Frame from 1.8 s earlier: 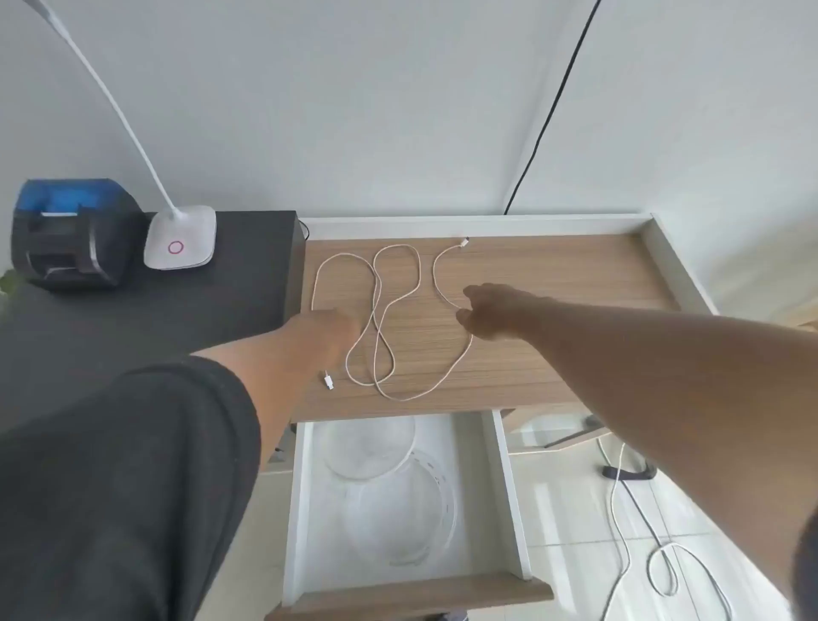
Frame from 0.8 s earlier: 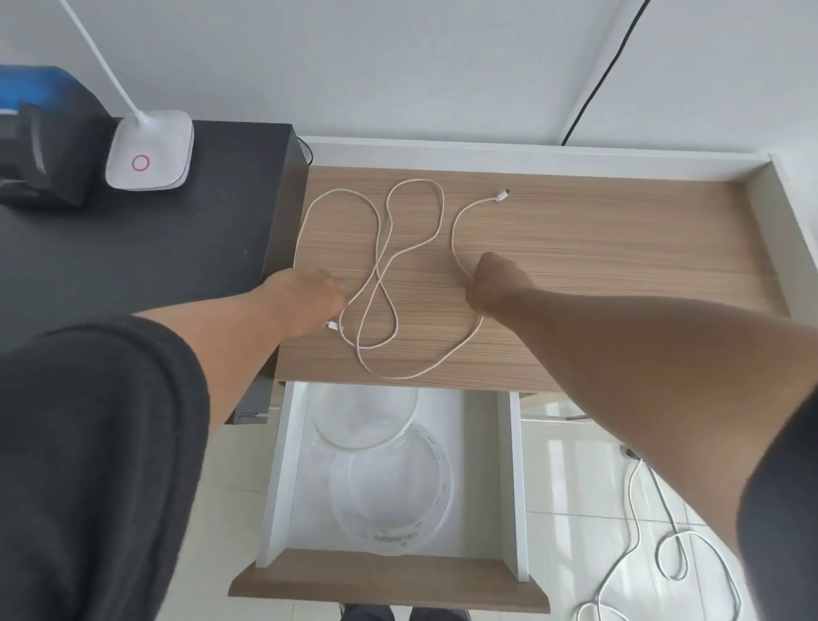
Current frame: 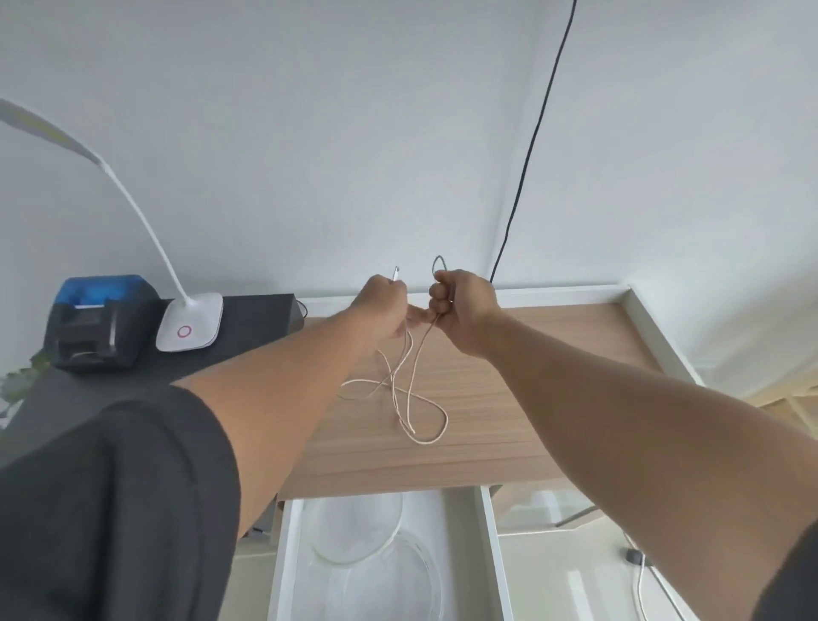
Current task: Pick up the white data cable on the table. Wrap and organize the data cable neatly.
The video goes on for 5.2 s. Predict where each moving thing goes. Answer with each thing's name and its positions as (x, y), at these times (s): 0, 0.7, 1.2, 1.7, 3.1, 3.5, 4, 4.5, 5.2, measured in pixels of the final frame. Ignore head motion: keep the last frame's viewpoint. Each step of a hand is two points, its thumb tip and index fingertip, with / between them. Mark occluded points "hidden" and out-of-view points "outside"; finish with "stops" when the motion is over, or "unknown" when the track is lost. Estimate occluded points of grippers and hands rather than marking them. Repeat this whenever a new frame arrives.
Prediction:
white data cable: (406, 371) (410, 349) (436, 292) (489, 228) (356, 110) (433, 227) (455, 249) (450, 195) (467, 180)
left hand: (395, 289)/(403, 298) (448, 210)/(458, 249) (482, 175)/(494, 218) (592, 33)/(583, 112) outside outside/(584, 17) (564, 2)/(554, 94) outside/(488, 65) outside/(564, 68)
right hand: (443, 289)/(436, 282) (526, 98)/(529, 78) outside outside outside outside outside outside/(485, 6) outside

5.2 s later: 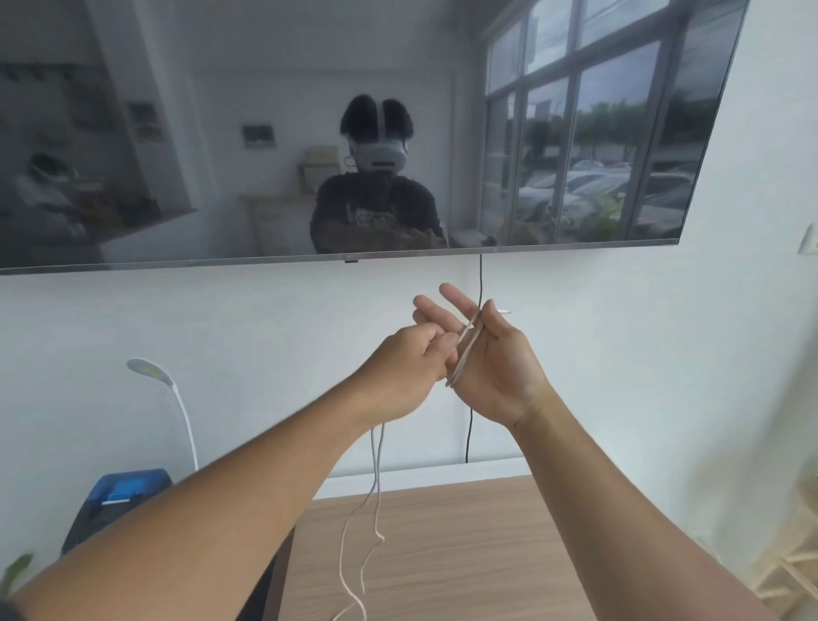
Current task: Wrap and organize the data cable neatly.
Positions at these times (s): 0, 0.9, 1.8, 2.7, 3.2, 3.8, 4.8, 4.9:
white data cable: (415, 410) (420, 443) (438, 434) (482, 407) (468, 443) (480, 398) (466, 430) (473, 430)
left hand: (452, 333)/(450, 365) (432, 380)/(410, 428) (449, 364)/(448, 395) (429, 387)/(421, 417) (445, 349)/(438, 385) (456, 399)/(451, 435) (413, 397)/(402, 426) (415, 379)/(402, 406)
right hand: (483, 304)/(440, 297) (468, 298)/(445, 313) (466, 357)/(421, 358) (491, 309)/(488, 351) (447, 375)/(409, 408) (485, 342)/(460, 336) (467, 360)/(422, 364) (448, 383)/(406, 405)

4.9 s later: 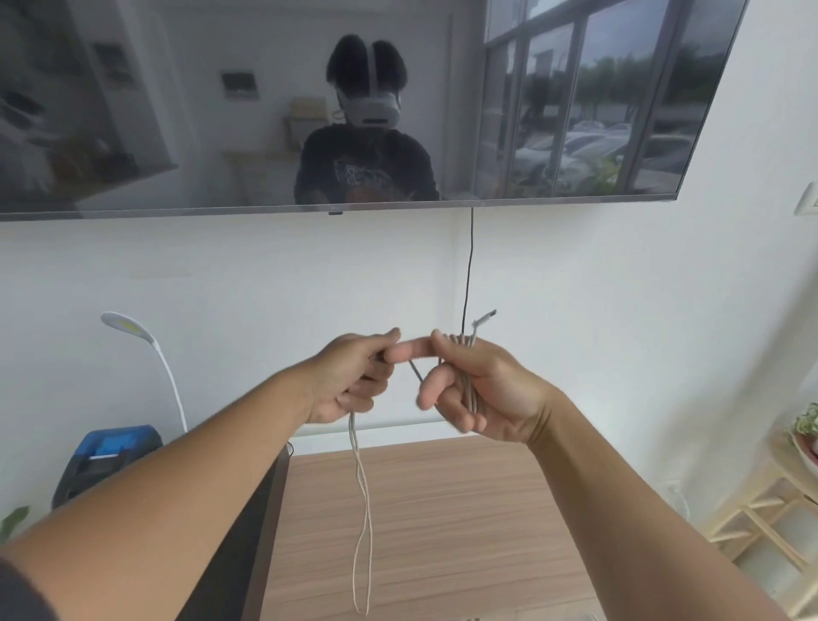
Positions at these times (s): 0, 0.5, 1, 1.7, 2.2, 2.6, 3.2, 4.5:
white data cable: (458, 382) (445, 398) (462, 373) (447, 412) (445, 404) (452, 385) (457, 408) (468, 403)
left hand: (399, 332)/(386, 359) (432, 335)/(429, 370) (428, 392)/(425, 428) (416, 352)/(413, 392) (428, 345)/(431, 377) (436, 368)/(435, 393) (403, 375)/(387, 426) (445, 368)/(454, 397)
right hand: (433, 335)/(389, 357) (433, 340)/(390, 353) (465, 314)/(443, 319) (404, 376)/(375, 417) (431, 350)/(393, 358) (451, 325)/(418, 339) (458, 323)/(444, 356) (462, 345)/(415, 366)

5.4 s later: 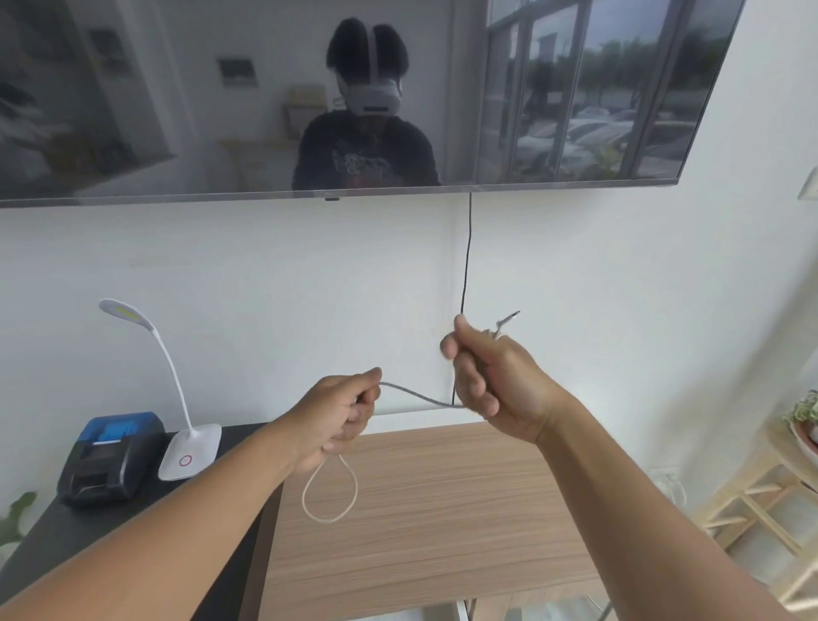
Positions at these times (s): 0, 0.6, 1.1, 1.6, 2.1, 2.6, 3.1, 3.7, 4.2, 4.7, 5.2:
white data cable: (460, 391) (431, 412) (436, 405) (443, 380) (444, 391) (445, 393) (446, 396) (474, 367) (459, 366) (465, 379) (459, 383)
left hand: (381, 370)/(369, 399) (405, 348)/(406, 377) (429, 377)/(429, 398) (411, 384)/(408, 423) (384, 386)/(405, 386) (395, 386)/(400, 399) (369, 409)/(381, 404) (414, 445)/(429, 465) (409, 476)/(410, 429) (427, 391)/(421, 423) (413, 345)/(409, 374)
right hand: (458, 314)/(448, 356) (414, 357)/(374, 372) (419, 348)/(386, 358) (438, 333)/(417, 344) (452, 319)/(427, 335) (452, 317)/(436, 339) (445, 319)/(426, 339) (476, 298)/(459, 317) (447, 296)/(432, 321) (453, 314)/(421, 330) (424, 350)/(401, 391)

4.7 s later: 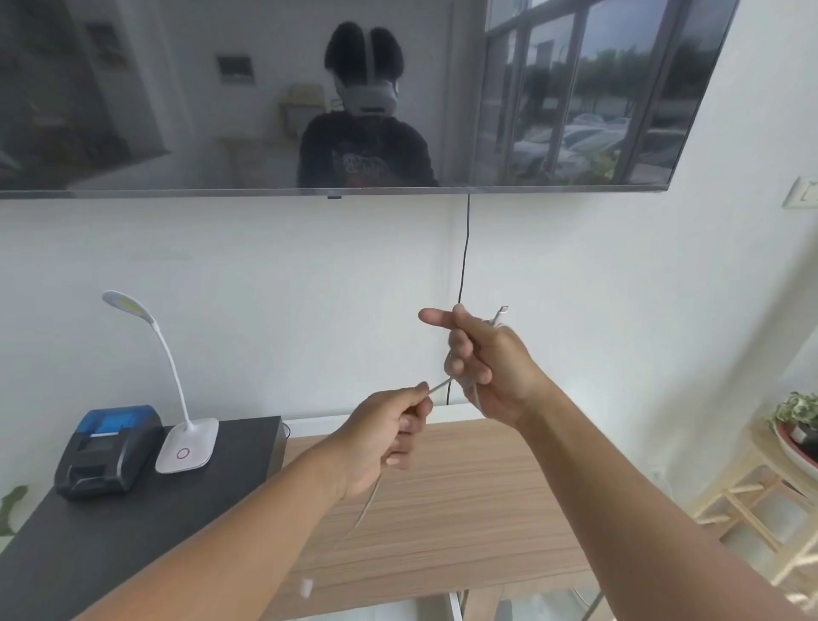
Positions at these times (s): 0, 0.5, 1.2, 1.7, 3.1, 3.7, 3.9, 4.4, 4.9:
white data cable: (463, 371) (457, 375) (466, 371) (452, 403) (427, 433) (420, 446) (414, 424) (402, 417) (401, 381)
left hand: (426, 383)/(421, 413) (413, 339)/(409, 366) (424, 405)/(433, 432) (428, 366)/(423, 386) (420, 407)/(436, 413) (411, 436)/(416, 448) (408, 415)/(411, 431) (392, 402)/(402, 424) (389, 355)/(396, 383)
right hand: (453, 310)/(421, 324) (425, 343)/(402, 381) (460, 312)/(433, 325) (438, 347)/(434, 373) (407, 392)/(418, 421) (399, 416)/(416, 448) (392, 397)/(409, 433) (381, 400)/(413, 427) (392, 352)/(402, 390)

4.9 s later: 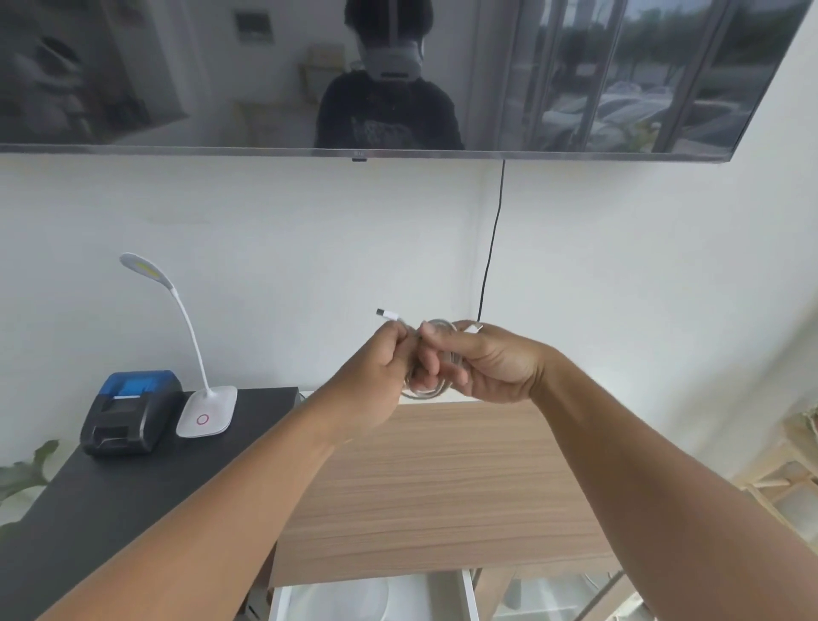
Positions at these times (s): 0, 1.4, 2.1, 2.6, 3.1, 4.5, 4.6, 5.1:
white data cable: (429, 360) (400, 382) (407, 391) (408, 392) (413, 396) (399, 390) stops
left hand: (417, 332)/(424, 361) (387, 364)/(391, 370) (381, 356)/(390, 359) (386, 361)/(404, 376) (392, 360)/(413, 383) (383, 375)/(391, 356) (382, 366)/(392, 352) (377, 361)/(390, 362)
right hand: (421, 329)/(431, 369) (402, 339)/(404, 370) (409, 344)/(404, 371) (412, 341)/(410, 368) (413, 338)/(429, 380) (398, 362)/(400, 379) (400, 360)/(398, 382) (423, 320)/(431, 367)

